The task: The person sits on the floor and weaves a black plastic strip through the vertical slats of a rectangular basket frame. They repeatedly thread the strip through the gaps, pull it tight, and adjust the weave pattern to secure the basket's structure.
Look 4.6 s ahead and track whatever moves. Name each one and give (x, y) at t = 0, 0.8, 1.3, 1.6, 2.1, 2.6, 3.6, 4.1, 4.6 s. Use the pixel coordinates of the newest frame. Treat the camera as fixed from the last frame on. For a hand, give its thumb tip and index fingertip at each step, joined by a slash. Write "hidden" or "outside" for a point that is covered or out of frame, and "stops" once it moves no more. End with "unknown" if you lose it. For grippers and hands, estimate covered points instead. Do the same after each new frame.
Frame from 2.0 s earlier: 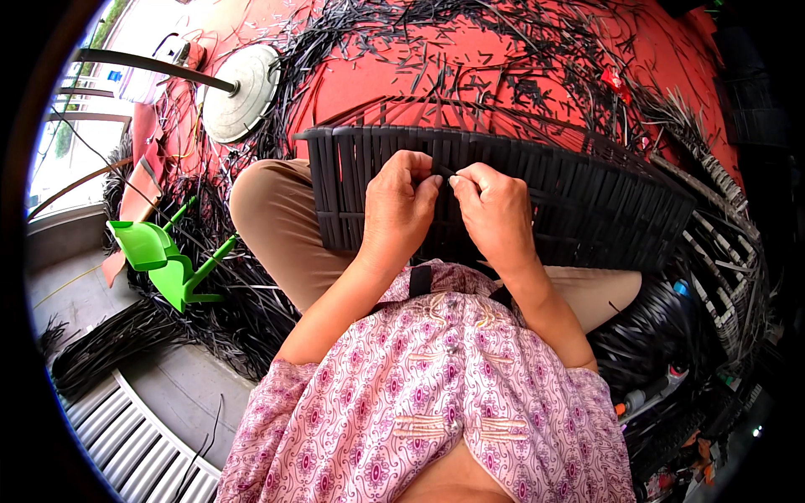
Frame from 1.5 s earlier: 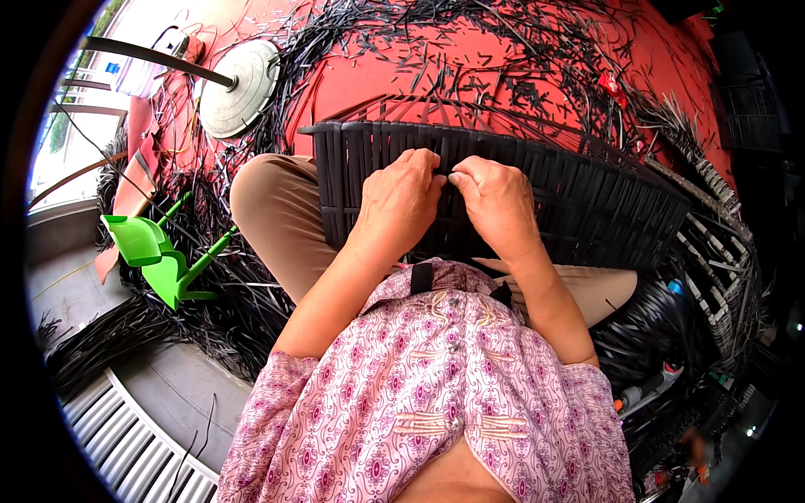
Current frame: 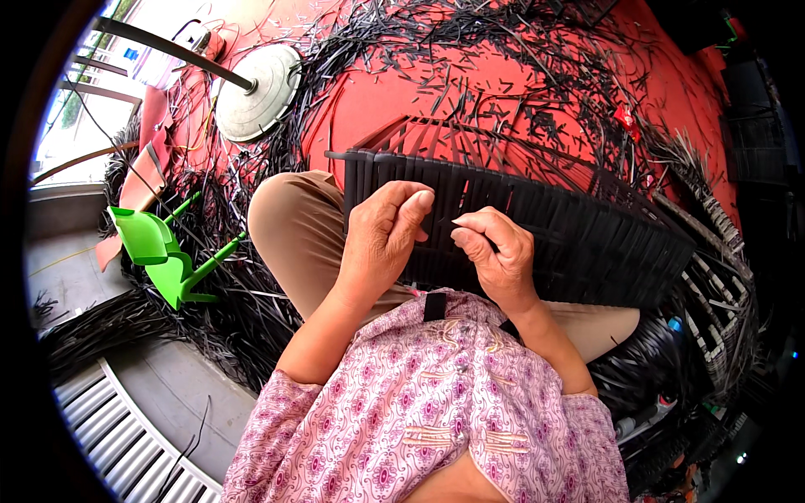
black woven basket frame: (528, 216) (528, 216) (526, 229) (527, 230) (520, 226) (499, 232) (508, 219) (503, 221) (500, 225)
black plastic weaving strip: (447, 220) (443, 206) (431, 208) (429, 211) (420, 213) (369, 243) (390, 225) (395, 201) (390, 202)
left hand: (429, 203)/(421, 197) (427, 201)/(419, 190) (423, 211)/(419, 194) (418, 215)/(412, 204) (408, 210)/(404, 205) (356, 228)/(352, 231) (392, 203)/(376, 186) (381, 203)/(376, 186) (387, 211)/(378, 190)
right hand: (452, 233)/(458, 226) (452, 212)/(459, 211) (437, 208)/(445, 210) (436, 213)/(443, 210) (427, 222)/(429, 195) (393, 236)/(393, 203) (398, 236)/(404, 224) (406, 203)/(413, 205) (403, 204)/(407, 202)

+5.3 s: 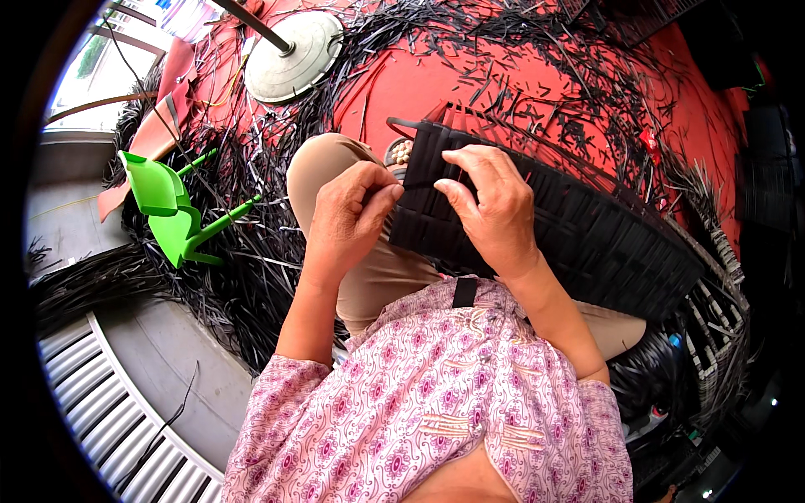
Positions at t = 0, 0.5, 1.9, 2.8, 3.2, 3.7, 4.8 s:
black woven basket frame: (551, 216) (546, 210) (553, 222) (559, 227) (559, 219) (566, 231) (560, 233)
black plastic weaving strip: (416, 186) (431, 167) (419, 164) (401, 165) (395, 160) (390, 170) (381, 169)
left hand: (395, 189)/(388, 188) (415, 168)/(400, 162) (404, 169)/(401, 161) (388, 154)/(393, 158) (376, 148)/(384, 157) (370, 158)/(375, 174) (364, 160)/(362, 174)
right hand: (441, 186)/(448, 156) (444, 163)/(447, 161) (431, 167)/(439, 168) (404, 177)/(423, 173) (484, 222)/(492, 202) (474, 240)/(486, 225) (548, 264)/(571, 248)

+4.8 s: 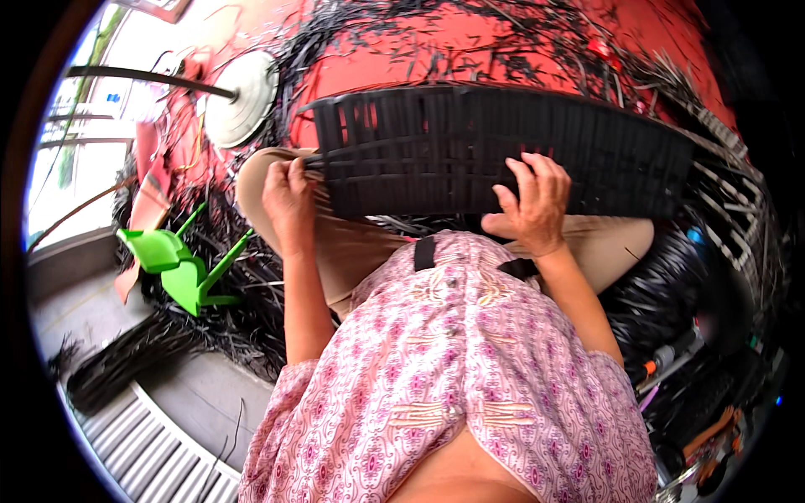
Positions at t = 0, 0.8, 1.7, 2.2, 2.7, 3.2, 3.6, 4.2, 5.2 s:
black woven basket frame: (497, 151) (510, 148) (535, 146) (513, 146) (508, 147) (498, 143) (492, 140) (516, 146) (555, 151)
left hand: (296, 158)/(301, 171) (409, 201)/(385, 154) (405, 207)/(376, 152) (410, 212)/(387, 162) (475, 217)/(476, 168) (479, 216)/(476, 169) (439, 155)/(420, 109) (418, 151)/(410, 108) (410, 155)/(396, 115)
right hand: (499, 187)/(512, 160) (546, 183)/(575, 157) (637, 179)/(660, 173) (532, 191)/(548, 159) (515, 187)/(528, 164) (513, 141)/(531, 114) (512, 144)/(530, 116) (525, 156)/(551, 127) (659, 147)/(674, 148)

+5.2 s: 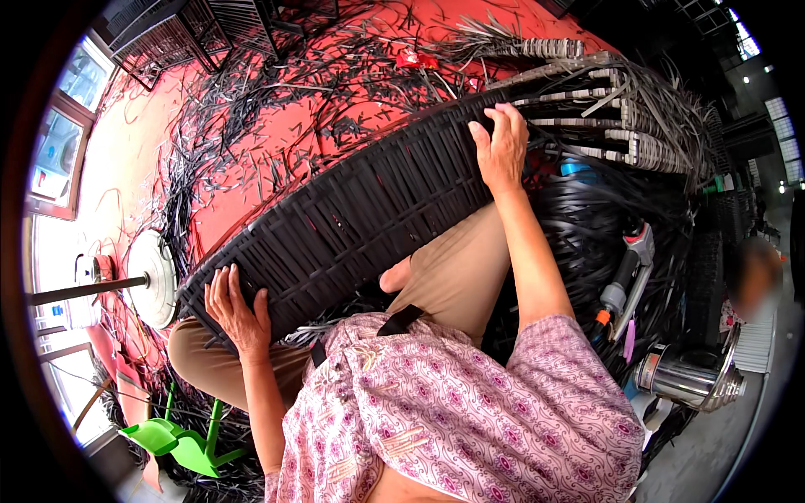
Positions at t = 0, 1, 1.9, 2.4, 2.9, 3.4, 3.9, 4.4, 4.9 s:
black woven basket frame: (358, 214) (336, 236) (257, 265) (253, 271) (254, 271) (271, 265) (275, 262) (278, 261) (290, 252)
left hand: (260, 288)/(231, 266) (213, 307)/(206, 307) (185, 255)/(169, 227) (186, 246)/(180, 231) (206, 236)/(202, 219) (209, 234)/(208, 220) (208, 236)/(206, 221) (237, 215)/(231, 196) (331, 173)/(320, 161)
right hand: (467, 127)/(487, 114) (524, 105)/(523, 104) (409, 185)/(428, 173) (241, 225)/(238, 204) (244, 221)/(238, 208) (298, 205)/(299, 185) (363, 187)/(366, 167) (384, 175)/(385, 159) (379, 156)/(381, 143)

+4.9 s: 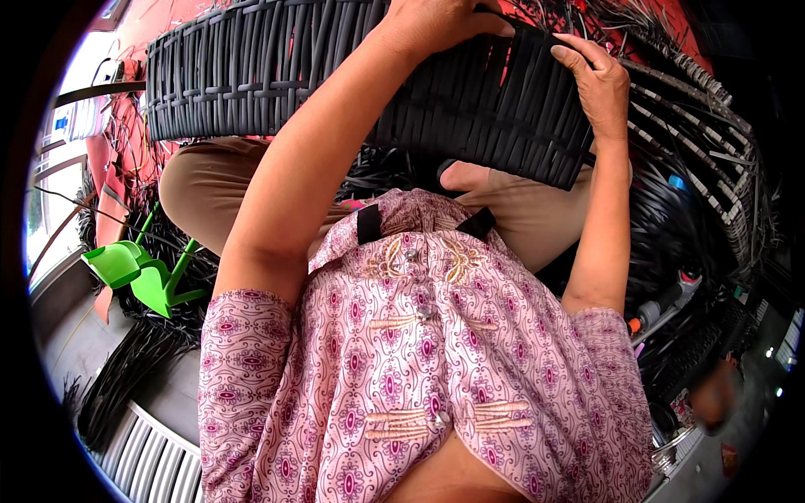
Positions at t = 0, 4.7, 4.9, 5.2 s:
black woven basket frame: (390, 86) (310, 65) (323, 63) (294, 71)
left hand: (504, 29)/(491, 11) (516, 34)/(493, 28) (516, 36)/(497, 29) (425, 19)/(418, 3)

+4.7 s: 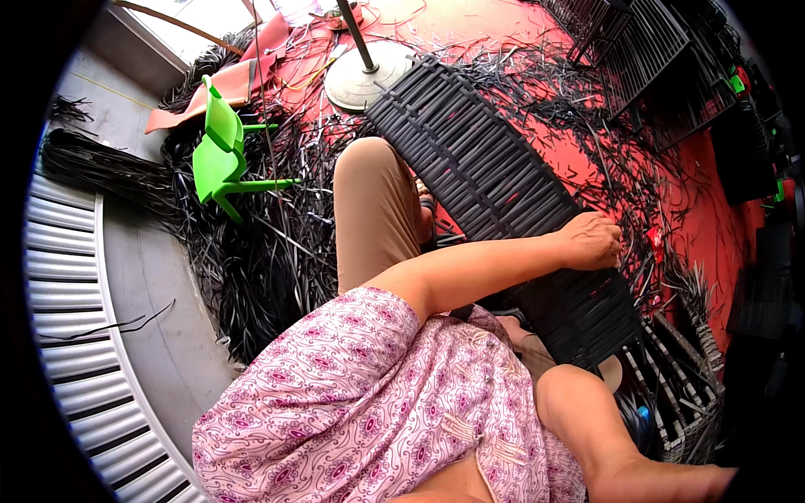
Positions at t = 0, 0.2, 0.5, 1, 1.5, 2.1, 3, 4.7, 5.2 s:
black woven basket frame: (503, 189) (511, 195) (504, 189) (488, 182) (477, 167) (469, 173) (507, 185) (484, 185) (484, 186)
left hand: (617, 271)/(608, 259) (616, 272)/(609, 260) (588, 231)/(592, 220) (424, 71)/(434, 46) (430, 53)/(434, 46) (425, 50)/(423, 58) (388, 86)/(385, 90) (494, 112)/(513, 98) (490, 119)/(512, 97)

